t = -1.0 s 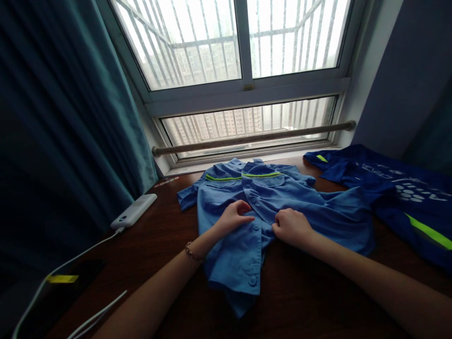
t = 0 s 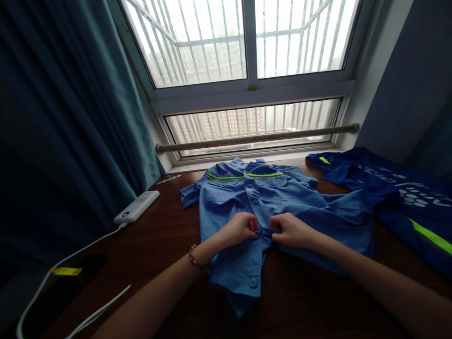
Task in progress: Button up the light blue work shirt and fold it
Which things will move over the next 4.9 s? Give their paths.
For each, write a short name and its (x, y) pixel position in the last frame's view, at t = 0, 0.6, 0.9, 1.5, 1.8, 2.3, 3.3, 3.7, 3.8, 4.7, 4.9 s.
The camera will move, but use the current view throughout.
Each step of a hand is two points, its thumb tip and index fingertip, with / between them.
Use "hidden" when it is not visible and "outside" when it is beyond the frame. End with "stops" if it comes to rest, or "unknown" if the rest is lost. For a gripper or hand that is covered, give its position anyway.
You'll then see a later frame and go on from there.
left hand: (258, 238)/(257, 233) (260, 229)/(257, 228) (261, 226)/(260, 222) (266, 224)/(264, 218) (266, 222)/(263, 217) (266, 224)/(263, 218) (264, 214)/(257, 214) (261, 213)/(256, 212) (261, 213)/(256, 213) (263, 222)/(255, 213) (265, 224)/(256, 214)
right hand: (276, 236)/(273, 233) (278, 239)/(285, 234) (277, 234)/(286, 230) (269, 214)/(266, 220) (268, 217)/(263, 218) (269, 218)/(264, 220) (265, 221)/(269, 219) (263, 223)/(268, 220) (262, 223)/(268, 221) (265, 218)/(269, 219) (265, 218)/(269, 220)

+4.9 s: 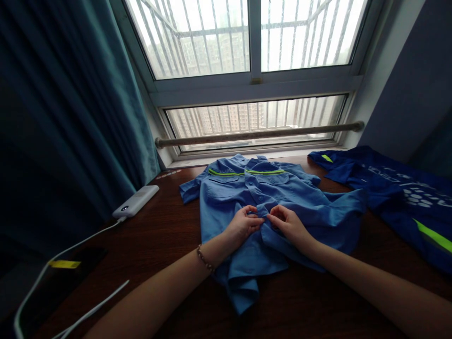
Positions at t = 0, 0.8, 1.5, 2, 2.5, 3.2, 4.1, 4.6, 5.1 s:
left hand: (267, 221)/(257, 211) (268, 221)/(258, 209) (268, 218)/(261, 206) (269, 221)/(263, 208) (249, 206)/(244, 201) (247, 198)/(243, 197) (269, 239)/(263, 238) (269, 225)/(265, 222) (267, 217)/(264, 215)
right hand: (267, 215)/(270, 218) (266, 216)/(270, 220) (268, 214)/(271, 221) (268, 213)/(276, 223) (269, 236)/(260, 231) (276, 208)/(274, 201) (273, 216)/(269, 217) (271, 218)/(267, 220) (272, 209)/(270, 217)

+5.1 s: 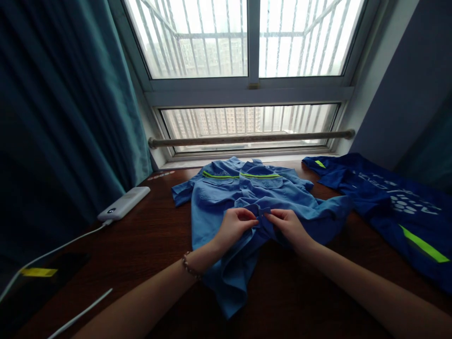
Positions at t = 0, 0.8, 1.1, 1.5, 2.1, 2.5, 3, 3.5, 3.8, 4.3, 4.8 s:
right hand: (265, 214)/(263, 222) (266, 212)/(267, 225) (262, 219)/(264, 221) (264, 221)/(262, 222) (263, 224)/(263, 224) (262, 226)/(263, 222) (263, 224)/(263, 220) (264, 225)/(263, 221) (264, 223)/(264, 217) (264, 221)/(266, 216) (261, 238)/(258, 208)

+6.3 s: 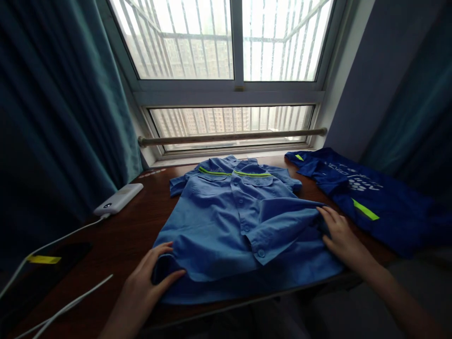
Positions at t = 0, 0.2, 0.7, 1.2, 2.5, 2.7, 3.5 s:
light blue work shirt: (244, 224) (246, 224) (245, 237) (244, 233) (242, 223) stops
left hand: (181, 269)/(173, 249) (168, 282)/(167, 267) unknown
right hand: (326, 233)/(316, 208) (359, 224)/(343, 202) (406, 285)/(388, 281) (299, 182)/(302, 182) (247, 174)/(249, 169) (264, 170)/(266, 166) (276, 168)/(275, 168)

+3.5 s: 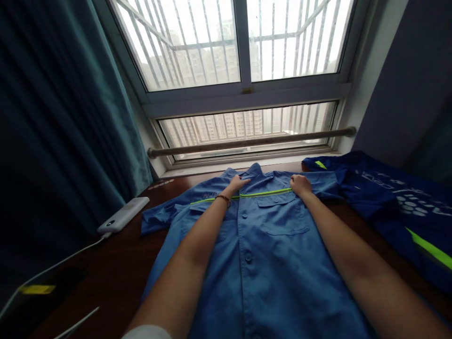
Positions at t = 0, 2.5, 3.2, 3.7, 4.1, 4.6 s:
left hand: (248, 182)/(243, 178) (256, 173)/(257, 177) (290, 193)/(285, 186) (293, 200)/(286, 195) (286, 197)/(287, 192) (258, 194)/(258, 193)
right hand: (292, 179)/(291, 179) (254, 199)/(249, 187) (289, 175)/(291, 175) (290, 166)/(287, 167) (289, 170)/(286, 167) (276, 181)/(280, 177)

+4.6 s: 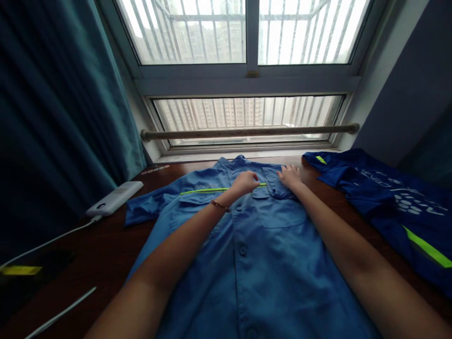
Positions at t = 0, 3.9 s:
left hand: (259, 185)/(258, 184) (204, 174)/(197, 170)
right hand: (277, 173)/(280, 169) (267, 178)/(270, 172)

